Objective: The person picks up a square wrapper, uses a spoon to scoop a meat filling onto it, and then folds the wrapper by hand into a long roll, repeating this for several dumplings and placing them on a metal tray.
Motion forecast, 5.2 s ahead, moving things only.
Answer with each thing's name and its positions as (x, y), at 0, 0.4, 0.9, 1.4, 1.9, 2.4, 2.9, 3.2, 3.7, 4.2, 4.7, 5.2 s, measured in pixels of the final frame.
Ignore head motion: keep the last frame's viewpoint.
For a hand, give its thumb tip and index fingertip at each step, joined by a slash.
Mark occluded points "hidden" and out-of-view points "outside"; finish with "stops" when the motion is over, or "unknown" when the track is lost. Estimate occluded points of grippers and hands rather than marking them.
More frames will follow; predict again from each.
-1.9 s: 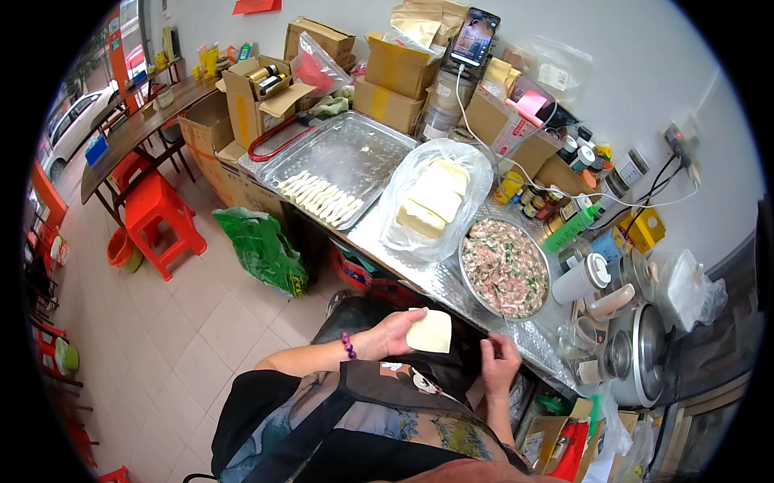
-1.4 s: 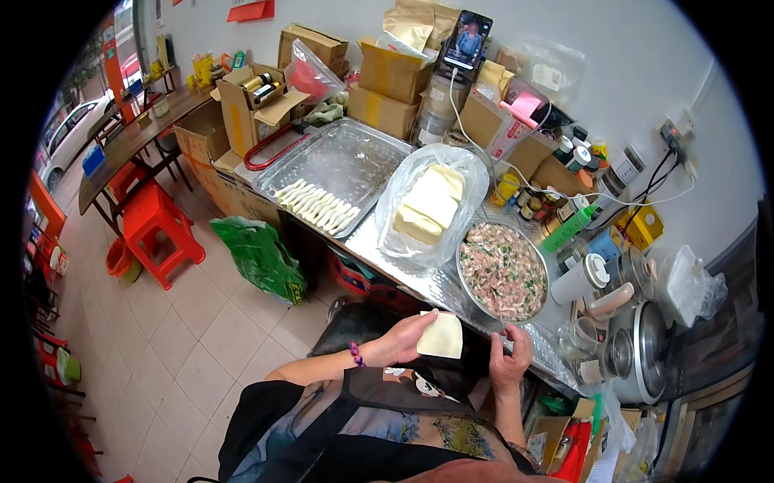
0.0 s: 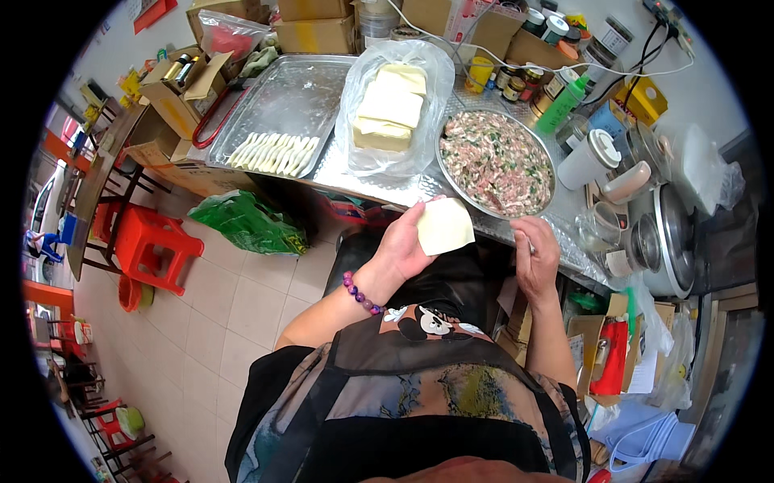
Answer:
metal spoon: (503, 213) (538, 212) (517, 215) (495, 210) (467, 223) (475, 195) (458, 222) (458, 217) (475, 206) (475, 203) (460, 198) (448, 216)
square dumpling wrapper: (445, 227) (444, 224) (454, 227) (462, 227) (431, 204) (441, 210) (443, 212) (425, 199) (433, 202) (444, 206) (433, 184) (436, 185)
left hand: (419, 201)/(446, 198) (419, 202)/(445, 199) (433, 205)/(455, 203) (443, 204)/(467, 202) (406, 185)/(436, 180) (420, 189)/(444, 185) (422, 191)/(447, 187) (401, 184)/(430, 177) (407, 182)/(441, 175) (418, 186)/(451, 180) (403, 169)/(435, 159) (407, 169)/(438, 161)
right hand: (517, 231)/(517, 224) (553, 219)/(552, 212) (537, 233)/(531, 230) (524, 228)/(514, 225) (483, 262)/(481, 245) (491, 208)/(489, 200) (472, 256)/(470, 241) (476, 260)/(473, 246) (511, 217)/(495, 214) (501, 229)/(497, 218) (476, 246)/(475, 231) (467, 255)/(465, 239)

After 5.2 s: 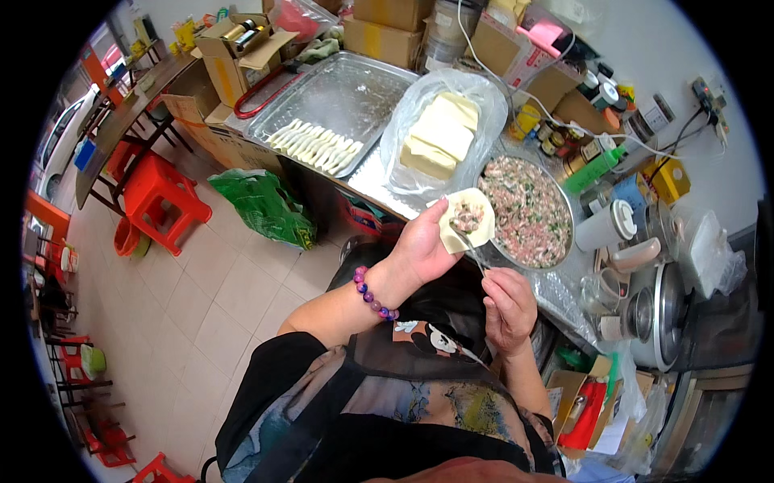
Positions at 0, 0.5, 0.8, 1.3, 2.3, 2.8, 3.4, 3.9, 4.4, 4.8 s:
metal spoon: (472, 251) (497, 239) (504, 253) (524, 268) stops
square dumpling wrapper: (467, 220) (475, 224) (481, 236) (490, 240) (491, 252) (394, 200) (270, 107) (284, 126) (276, 130) (276, 130)
left hand: (444, 197)/(474, 197) (451, 201)/(482, 201) (461, 212)/(490, 214) (466, 216)/(500, 218) (484, 245)/(508, 244) (384, 202)/(405, 191) (266, 116)/(266, 114) (279, 123)/(279, 123) (442, 150)/(447, 140) (443, 143)/(444, 139)
right hand: (483, 292)/(486, 277) (514, 279)/(515, 267) (513, 276)/(517, 266) (520, 268)/(526, 257) (507, 258)/(519, 254) (583, 260)/(581, 257) (564, 255)/(563, 253) (558, 255)/(557, 254) stops

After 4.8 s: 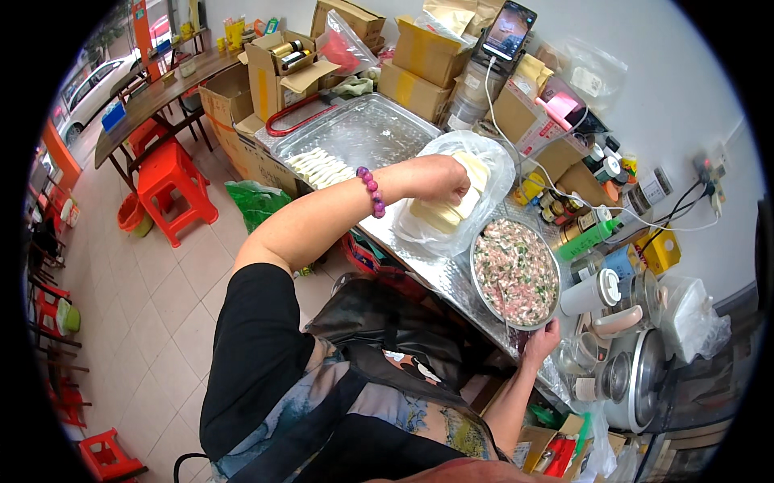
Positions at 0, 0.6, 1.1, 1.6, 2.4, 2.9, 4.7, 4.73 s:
metal spoon: (507, 328) (507, 328) (507, 328) (507, 328) (505, 329) (513, 302) (495, 310) (490, 308)
square dumpling wrapper: (462, 197) (460, 163) (438, 172) (437, 238) (440, 293) (451, 300) (467, 308) (467, 308)
left hand: (453, 200)/(455, 196) (454, 155)/(451, 157) (441, 155)/(452, 154) (439, 223)/(451, 221) (429, 272)/(446, 277) (439, 277)/(458, 283) (457, 283)/(476, 289) (457, 283)/(476, 289)
right hand: (543, 315)/(541, 315) (544, 315)/(541, 314) (544, 315)/(540, 315) (544, 315)/(541, 316) (501, 340)/(513, 332) (517, 317)/(519, 309) (498, 335)/(499, 326) (493, 336)/(496, 327)

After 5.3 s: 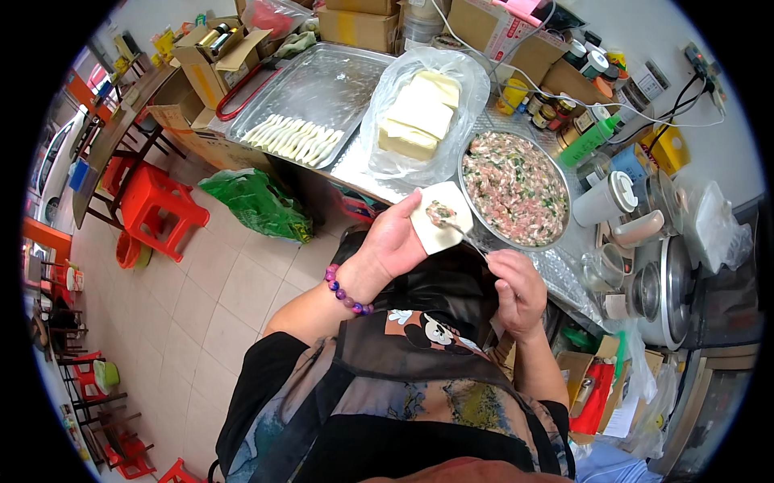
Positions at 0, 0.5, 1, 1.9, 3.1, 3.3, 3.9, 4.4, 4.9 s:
metal spoon: (466, 235) (501, 230) (488, 238) (448, 248) (520, 231) (516, 234) hidden hidden hidden
square dumpling wrapper: (441, 217) (452, 234) (451, 239) (440, 222) (432, 206) (441, 217) (458, 247) (462, 246) (463, 255)
left hand: (417, 192)/(450, 192) (436, 204)/(468, 207) (435, 206)/(470, 212) (422, 193)/(454, 191) (410, 183)/(446, 178) (426, 190)/(459, 186) (445, 216)/(483, 218) (455, 233)/(485, 229) (466, 242)/(492, 244)
right hand: (494, 276)/(493, 265) (538, 247)/(526, 241) (516, 260)/(509, 250) (464, 281)/(464, 270) (531, 248)/(528, 240) (519, 243)/(517, 239) (483, 265)/(475, 249) (473, 264)/(484, 264) (486, 253)/(498, 253)

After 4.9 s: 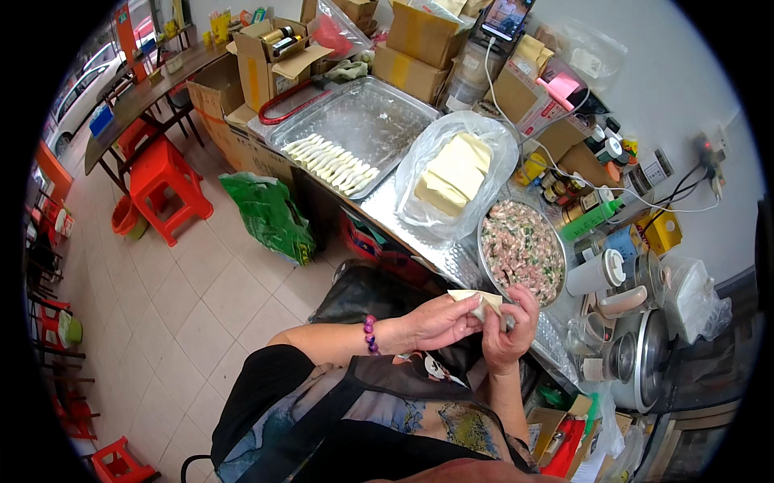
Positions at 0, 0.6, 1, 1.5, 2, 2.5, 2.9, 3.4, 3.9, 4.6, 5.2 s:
metal spoon: hidden hidden (528, 315) (528, 315) (528, 315) (528, 315) (528, 315) (528, 315) (528, 315) (528, 315) (518, 300)
square dumpling wrapper: (479, 303) (482, 297) (429, 268) (298, 124) (303, 141) stops
square dumpling wrapper: hidden hidden hidden hidden (460, 176) (460, 176) (460, 176) (463, 179) (426, 128) (434, 267) (450, 294)
left hand: (476, 293)/(498, 299) (471, 291)/(493, 293) (415, 259)/(431, 260) (298, 121)/(301, 121) (292, 143)/(294, 140) (426, 146)/(425, 143) (456, 189)/(461, 177) (465, 173)/(463, 169) (407, 110)/(427, 110) (429, 248)/(445, 252) (450, 268)/(466, 275)
right hand: (493, 305)/(504, 307) (493, 301)/(500, 300) (561, 312)/(562, 308) (563, 308)/(557, 309) (559, 309)/(555, 311) (556, 309)/(553, 310) (554, 307)/(551, 308) (554, 307)/(551, 308) (553, 306)/(551, 307) (528, 323)/(547, 316) (520, 302)/(522, 294)

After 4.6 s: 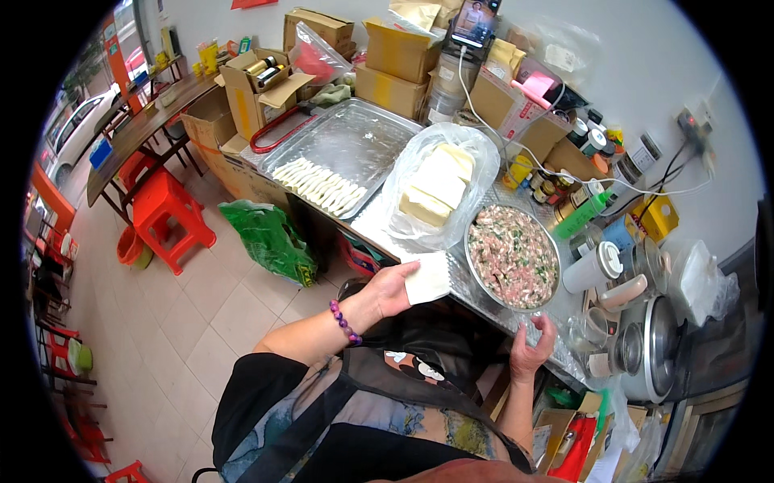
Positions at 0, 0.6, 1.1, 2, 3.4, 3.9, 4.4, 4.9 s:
metal spoon: (528, 319) (513, 303) (503, 270) (509, 295) (477, 305) (477, 302) (461, 296) (488, 300)
square dumpling wrapper: (427, 278) (444, 302) (440, 291) (452, 292) (452, 281) (459, 292) (445, 278) (459, 291)
left hand: (419, 260)/(437, 263) (441, 278)/(458, 283) (437, 271)/(450, 271) (438, 265)/(461, 271) (439, 259)/(462, 258) (447, 270)/(468, 270) (430, 259)/(454, 257) (453, 272)/(471, 272)
right hand: (525, 324)/(544, 315) (513, 304)/(513, 296) (514, 289)/(514, 279) (520, 294)/(514, 290) (484, 335)/(489, 323) (484, 325)/(487, 315) (466, 331)/(469, 317) (489, 328)/(492, 318)

